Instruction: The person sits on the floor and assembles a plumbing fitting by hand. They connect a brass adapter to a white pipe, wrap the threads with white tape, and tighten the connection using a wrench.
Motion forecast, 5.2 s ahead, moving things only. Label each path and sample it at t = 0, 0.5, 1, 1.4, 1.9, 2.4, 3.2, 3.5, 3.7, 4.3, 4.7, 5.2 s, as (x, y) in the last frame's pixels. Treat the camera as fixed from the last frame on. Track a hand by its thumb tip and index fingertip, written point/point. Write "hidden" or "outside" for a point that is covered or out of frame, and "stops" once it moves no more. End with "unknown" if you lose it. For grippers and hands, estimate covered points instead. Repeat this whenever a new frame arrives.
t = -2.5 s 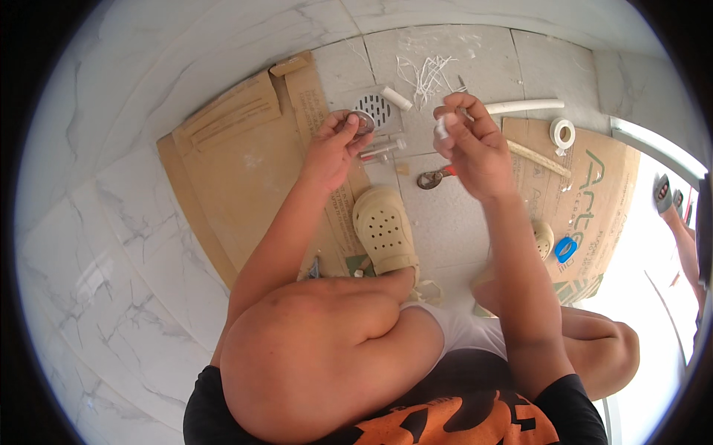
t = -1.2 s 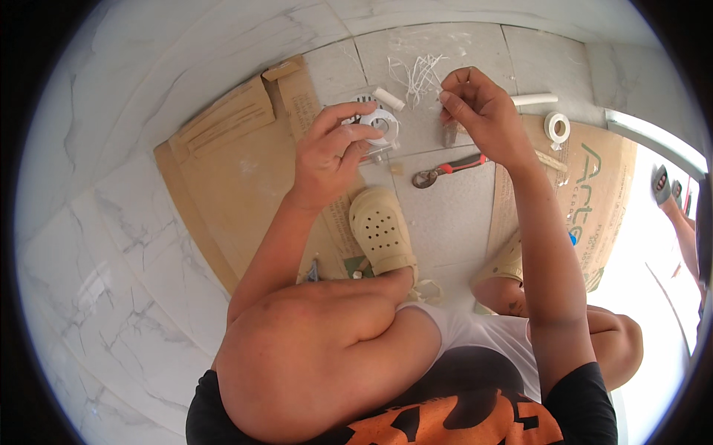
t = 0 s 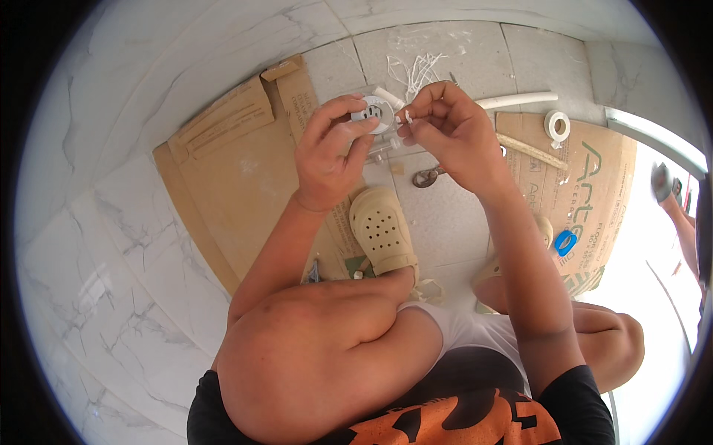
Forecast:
chrome flange ring with white film: (374, 115) (376, 119) (375, 113) (378, 127) (385, 140) (388, 139) (372, 128) (378, 114) (380, 112) (382, 137) (383, 138) (386, 145)
left hand: (370, 131)/(373, 123) (377, 140)/(382, 132) (378, 134)/(381, 122) (383, 139)/(389, 129) (386, 149)/(392, 138) (386, 143)/(388, 127) (373, 132)/(368, 102) (379, 131)/(371, 97) (383, 134)/(374, 98) (377, 141)/(371, 112) (379, 140)/(372, 115) (378, 143)/(372, 122)
right hand: (410, 119)/(416, 110) (402, 122)/(417, 112) (410, 109)/(426, 99) (406, 133)/(414, 111) (407, 150)/(415, 128) (414, 133)/(431, 115) (403, 127)/(407, 109) (396, 123)/(399, 105) (397, 123)/(396, 109) (430, 101)/(429, 92) (393, 143)/(391, 122) (408, 130)/(410, 115)

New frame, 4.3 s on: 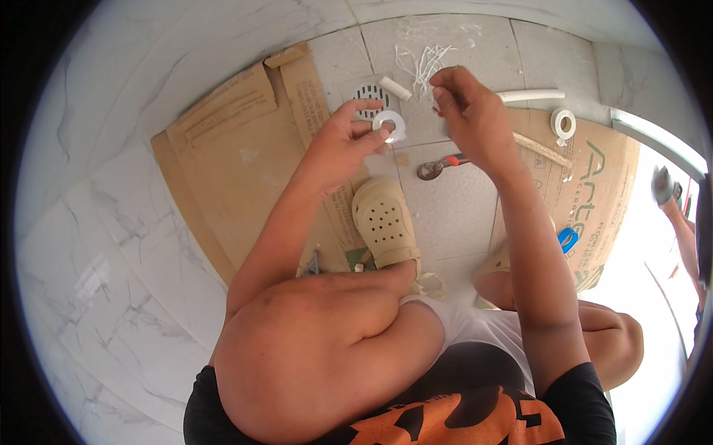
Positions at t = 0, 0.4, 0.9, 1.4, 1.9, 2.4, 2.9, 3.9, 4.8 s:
chrome flange ring with white film: (389, 127) (390, 128) (393, 136) (385, 125) (389, 124) (380, 112) (385, 117) (383, 108) (375, 113)
left hand: (384, 132)/(378, 102) (386, 130)/(379, 104) (385, 133)/(379, 111) (386, 136)/(382, 119) (391, 132)/(387, 115) (383, 122)/(376, 107) (388, 127)/(382, 112) (386, 119)/(381, 109) (376, 107)/(375, 105)
right hand: (440, 92)/(438, 83) (401, 133)/(399, 112) (415, 121)/(418, 106) (401, 128)/(405, 117) (402, 124)/(415, 109) (408, 111)/(419, 104) (398, 116)/(412, 105) (395, 115)/(406, 100) (393, 115)/(409, 99)

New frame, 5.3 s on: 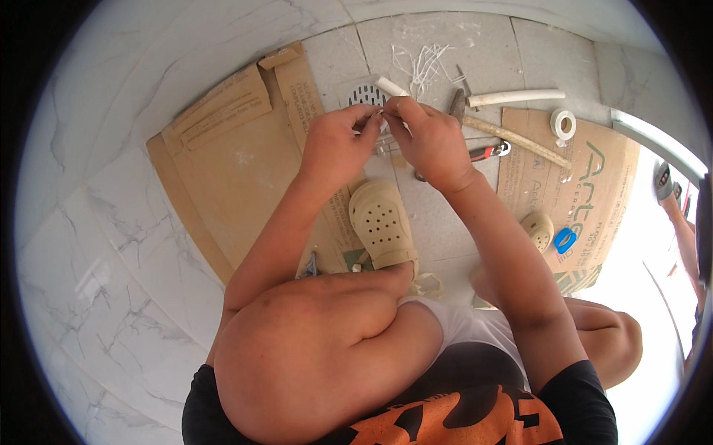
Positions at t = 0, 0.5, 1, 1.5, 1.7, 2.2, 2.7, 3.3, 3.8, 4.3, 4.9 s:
chrome flange ring with white film: (378, 116) (374, 119) (379, 122) (358, 100) (375, 107) (380, 113) (386, 115) (377, 110) (385, 112) (376, 105) (378, 109)
left hand: (380, 119)/(379, 110) (373, 118)/(371, 110) (379, 129)/(377, 123) (354, 102)/(354, 99) (368, 109)/(367, 104) (386, 121)/(380, 116) (380, 120)/(377, 117) (376, 115)/(367, 112) (382, 116)/(375, 115) (374, 114)/(367, 88) (370, 108)/(369, 106)
right hand: (390, 118)/(394, 107) (411, 109)/(420, 95) (388, 128)/(393, 110) (421, 126)/(428, 117) (415, 114)/(422, 100) (392, 113)/(402, 98) (415, 113)/(430, 97) (394, 114)/(408, 95) (418, 105)/(429, 92) (401, 111)/(409, 91) (402, 111)/(412, 100)

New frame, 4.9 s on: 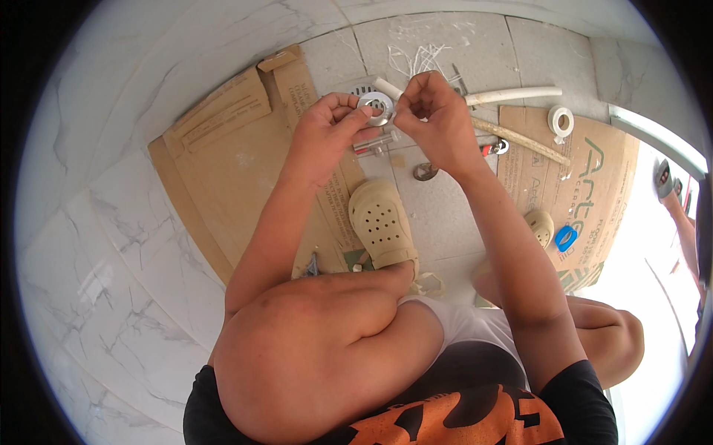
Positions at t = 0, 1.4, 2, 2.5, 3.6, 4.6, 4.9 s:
chrome flange ring with white film: (375, 109) (375, 118) (382, 120) (384, 129) (386, 117) (382, 109) (386, 122)
left hand: (367, 109)/(366, 107) (375, 122)/(373, 104) (382, 127)/(380, 96) (382, 138)/(385, 104) (385, 127)/(383, 112) (382, 115)/(380, 105) (385, 123)/(384, 115)
right hand: (398, 111)/(408, 100) (398, 125)/(407, 109) (397, 121)/(405, 104) (398, 139)/(397, 118) (403, 124)/(412, 113) (396, 114)/(400, 90) (395, 123)/(403, 108)

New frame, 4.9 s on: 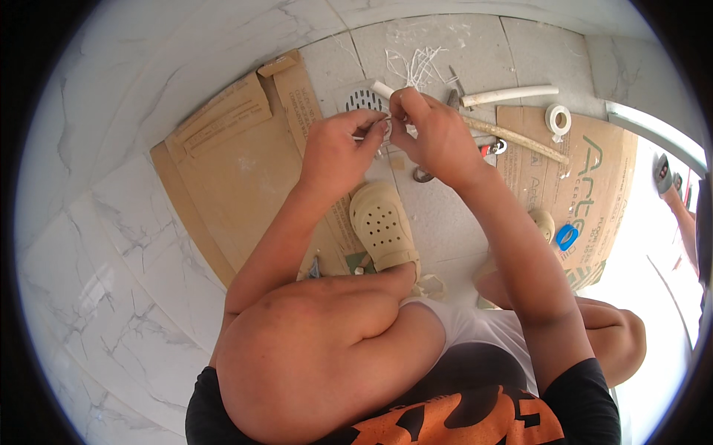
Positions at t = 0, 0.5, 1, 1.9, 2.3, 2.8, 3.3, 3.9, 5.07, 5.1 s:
chrome flange ring with white film: (384, 125) (383, 120) (383, 125) (368, 113) (370, 114) (377, 122) (368, 113) (374, 130) (365, 114) (365, 114)
left hand: (384, 125)/(382, 118) (376, 118)/(375, 113) (383, 124)/(382, 114) (353, 103)/(357, 100) (365, 106)/(368, 100) (378, 118)/(378, 117) (361, 99)/(369, 102) (375, 115)/(381, 115) (373, 109)/(372, 106) (373, 109)/(372, 105)
right hand: (394, 125)/(401, 109) (398, 121)/(409, 104) (396, 122)/(404, 113) (407, 151)/(411, 137) (406, 123)/(409, 104) (395, 127)/(400, 116) (413, 123)/(416, 104) (395, 128)/(391, 108) (397, 133)/(406, 116) (398, 129)/(408, 113)

